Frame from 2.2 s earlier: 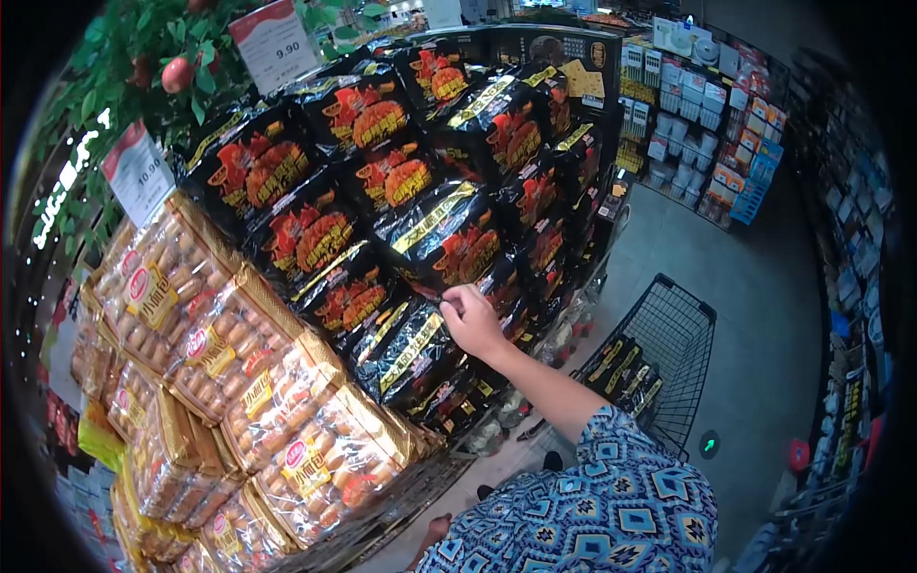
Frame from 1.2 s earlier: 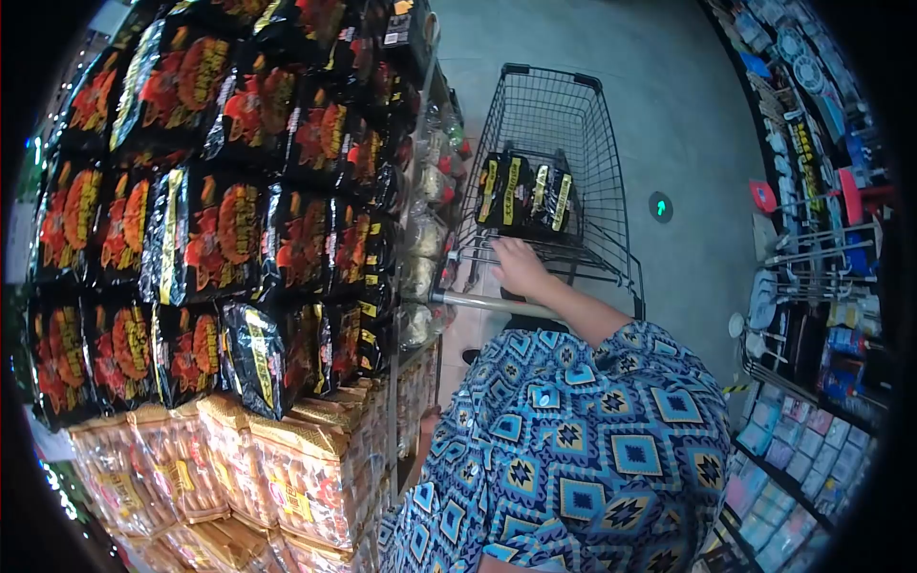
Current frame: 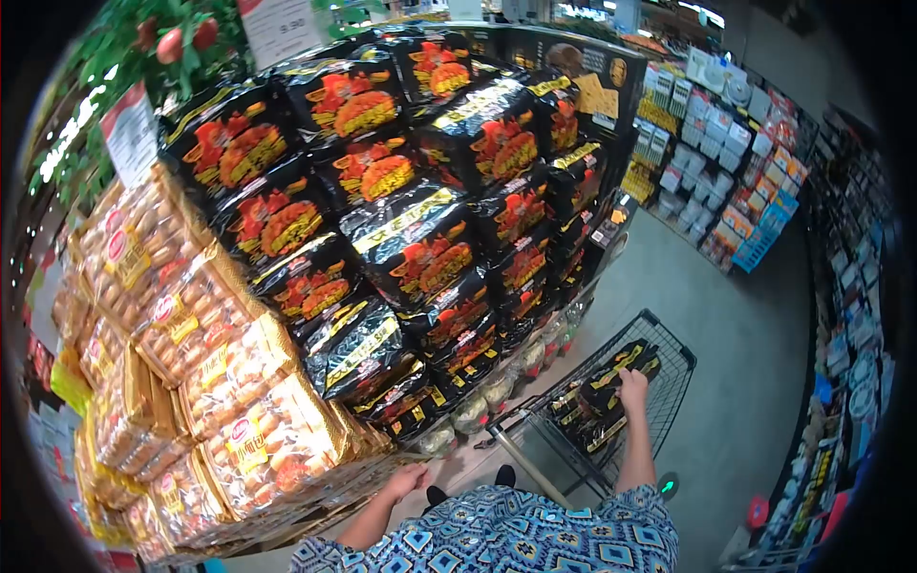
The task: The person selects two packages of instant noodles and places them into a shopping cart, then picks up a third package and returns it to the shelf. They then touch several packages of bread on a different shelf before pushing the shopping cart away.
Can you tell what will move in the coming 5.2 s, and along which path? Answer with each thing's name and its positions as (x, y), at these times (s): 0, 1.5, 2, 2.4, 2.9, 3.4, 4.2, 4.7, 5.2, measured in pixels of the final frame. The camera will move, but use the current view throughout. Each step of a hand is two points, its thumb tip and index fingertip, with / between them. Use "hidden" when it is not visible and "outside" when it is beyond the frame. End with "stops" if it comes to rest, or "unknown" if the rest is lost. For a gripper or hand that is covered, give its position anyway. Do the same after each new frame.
black instant noodle multipack: (619, 372) (484, 440) (433, 427) (316, 344) (327, 320) (326, 323) (313, 322) (326, 318) (329, 323)
left hand: (422, 467)/(428, 471) (451, 436)/(476, 431) (341, 441)/(354, 423) (301, 418)/(280, 389) (316, 380)/(288, 354) (317, 386)/(292, 356) (293, 341)/(270, 324) (297, 346)/(276, 326) (302, 362)/(275, 336)
right hand: (623, 372)/(621, 381) (514, 443)/(501, 435) (468, 402)/(446, 392) (316, 301)/(312, 324) (389, 359)/(392, 334) (402, 329)/(429, 294) (345, 328)/(338, 289) (355, 385)/(363, 338) unknown

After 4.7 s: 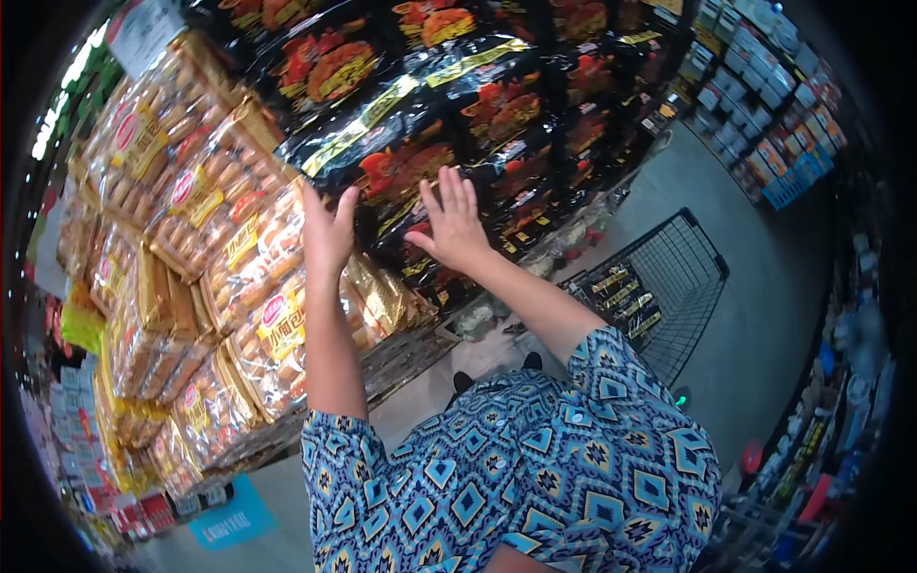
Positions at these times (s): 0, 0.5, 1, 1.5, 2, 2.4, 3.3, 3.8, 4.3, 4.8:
black instant noodle multipack: (635, 314) (635, 314) (635, 314) (635, 314) (635, 314) (650, 311) (644, 318) (671, 299) (667, 255) (566, 311)
left hand: (352, 189)/(325, 172) (358, 208)/(323, 184) (353, 216)/(312, 194) (475, 340)/(480, 328) (452, 367)/(450, 371) (491, 336)/(489, 341) (512, 358)/(505, 360) (478, 359)/(477, 364) (547, 288)/(560, 291) (525, 299)/(557, 303)

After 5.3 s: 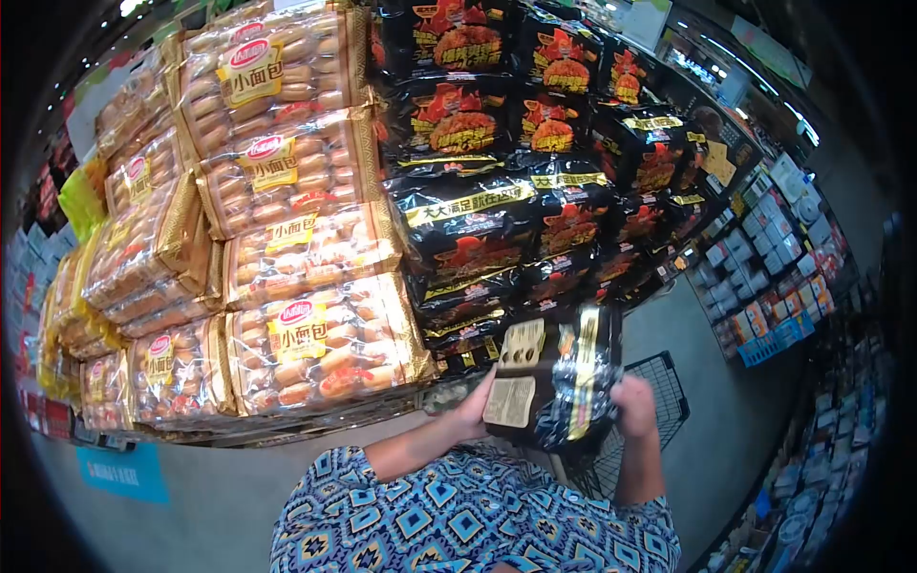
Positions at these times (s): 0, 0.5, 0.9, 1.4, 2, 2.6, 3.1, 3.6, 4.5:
black instant noodle multipack: (556, 378) (589, 157) (580, 121) (567, 124) (573, 135) (581, 145) (573, 133) (578, 151) (578, 151)
left hand: (502, 366)/(535, 373) (434, 401)/(442, 405) (375, 459)/(377, 470) (390, 433)/(392, 435) (385, 450)/(383, 452) (390, 455)/(386, 454) (390, 442)/(390, 447) (431, 390)/(430, 395) (442, 431)/(437, 435)
right hand: (615, 385)/(598, 384) (657, 132)/(647, 137) (635, 79)/(629, 87) (606, 71)/(593, 76) (606, 74)/(594, 82) (548, 186)/(595, 145) (541, 175)/(601, 144) (637, 288)/(647, 279) (587, 420)/(585, 425)

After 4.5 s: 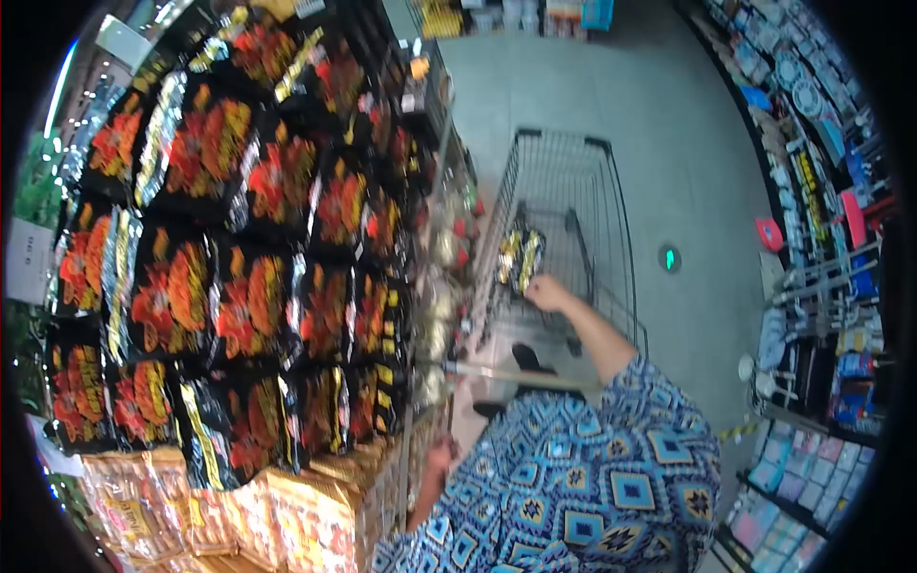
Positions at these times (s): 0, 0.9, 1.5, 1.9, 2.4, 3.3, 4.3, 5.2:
black instant noodle multipack: (520, 259) (520, 252) (519, 249) (538, 213) (447, 340) (396, 446) (160, 467) (153, 430)
left hand: (449, 438)/(453, 440) (449, 430)/(454, 433) (449, 426)/(453, 431) (432, 420)/(440, 422) (396, 402)/(431, 372) (355, 466)/(381, 432) (200, 487)/(182, 486) (195, 465)/(173, 459)
right hand: (524, 293)/(530, 295) (519, 266)/(529, 266) (511, 259)/(517, 265) (538, 213)/(547, 224) (518, 314)/(490, 310) (417, 428)/(405, 416) (189, 475)/(164, 463) (197, 409)/(180, 376)

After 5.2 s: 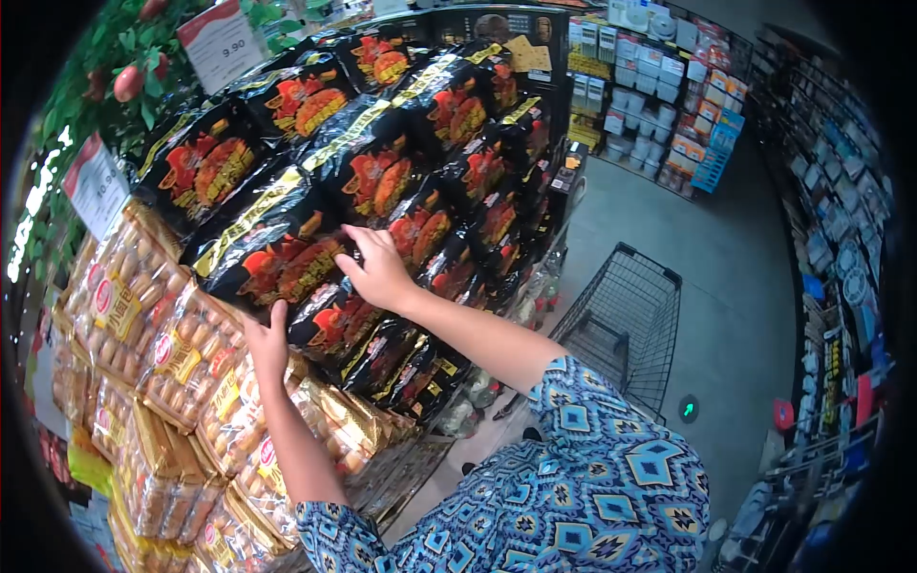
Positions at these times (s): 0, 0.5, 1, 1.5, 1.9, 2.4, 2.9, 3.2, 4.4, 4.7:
left hand: (284, 302)/(255, 287) (275, 300)/(256, 291) (274, 307)/(251, 296) (272, 308)/(246, 296) (275, 311)/(244, 297) (269, 307)/(245, 290) (280, 305)/(250, 287) (283, 307)/(250, 290) (264, 304)/(221, 296) (249, 282)/(204, 287)
right hand: (345, 258)/(350, 227) (340, 262)/(348, 227) (340, 287)/(348, 248) (349, 312)/(355, 261) (331, 279)/(328, 232) (305, 268)/(279, 212) (328, 282)/(336, 279) (334, 277)/(336, 271) (350, 239)/(344, 223) (286, 236)/(275, 203)

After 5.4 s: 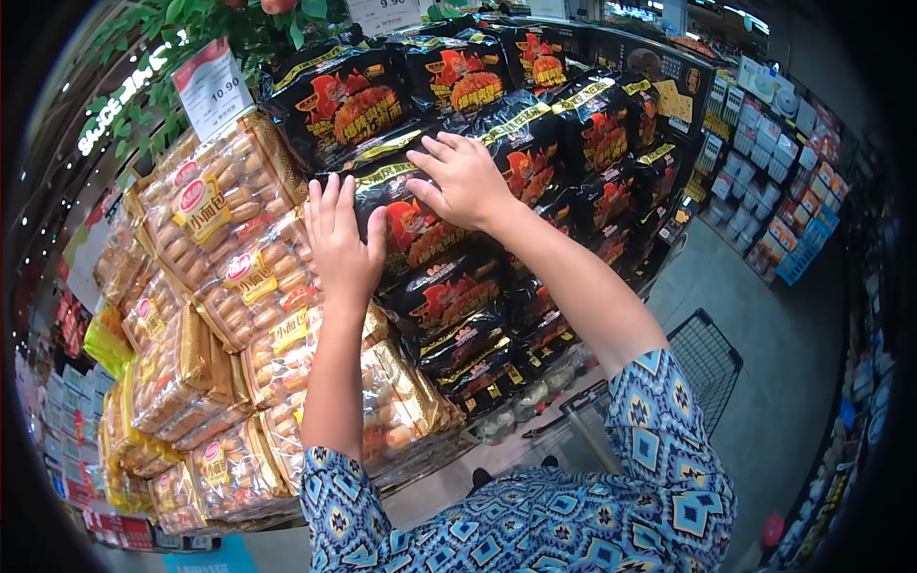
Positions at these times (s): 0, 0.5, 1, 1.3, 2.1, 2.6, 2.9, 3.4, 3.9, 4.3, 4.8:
black instant noodle multipack: (404, 212) (395, 218) (409, 220) (402, 229) (401, 232) (409, 225) (407, 223) (409, 233) stops
left hand: (378, 209)/(350, 179) (378, 236)/(323, 203) (390, 252)/(346, 223) (363, 281)/(332, 267) (380, 288)/(348, 265) (380, 280)/(355, 261) (381, 282)/(354, 262) (466, 402)/(472, 381) (459, 492)/(453, 495) (449, 490)/(450, 498) (456, 485)/(457, 488)
right hand: (415, 184)/(417, 153) (427, 195)/(439, 154) (456, 273)/(459, 260) (483, 249)/(478, 237) (460, 273)/(458, 244) (491, 244)/(502, 207) (484, 256)/(494, 226) (562, 194)/(575, 171) (524, 339)/(526, 314) (485, 346)/(481, 342) (497, 388)/(489, 381)

